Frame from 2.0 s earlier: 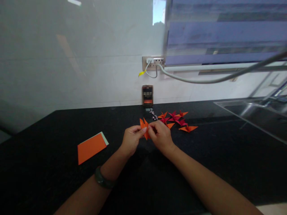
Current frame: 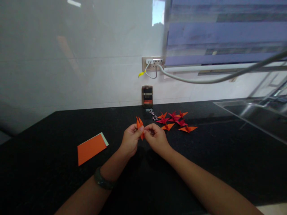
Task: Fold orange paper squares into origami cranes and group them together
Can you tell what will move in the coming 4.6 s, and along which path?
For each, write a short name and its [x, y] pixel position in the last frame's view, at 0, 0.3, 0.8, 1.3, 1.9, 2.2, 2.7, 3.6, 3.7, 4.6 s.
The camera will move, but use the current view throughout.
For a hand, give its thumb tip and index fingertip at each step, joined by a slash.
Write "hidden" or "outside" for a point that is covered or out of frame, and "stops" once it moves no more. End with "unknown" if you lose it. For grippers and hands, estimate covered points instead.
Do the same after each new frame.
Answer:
partly folded orange paper crane: [140, 127] [140, 127] [144, 128] [146, 126] [145, 130] [144, 131] [145, 131] [147, 132] [147, 132] [145, 140]
left hand: [145, 127]/[143, 129] [144, 127]/[142, 128] [147, 128]/[147, 130] [148, 130]/[147, 135] [145, 132]/[146, 132] [146, 132]/[146, 129] [145, 132]/[147, 130] [144, 135]/[147, 136] [142, 135]/[146, 136] [148, 143]/[145, 138]
right hand: [145, 131]/[144, 132] [145, 132]/[143, 134] [145, 129]/[145, 130] [147, 126]/[148, 129] [149, 126]/[147, 126] [148, 129]/[147, 131] [149, 129]/[148, 131] [153, 135]/[153, 135] [153, 135]/[150, 134] [152, 141]/[149, 142]

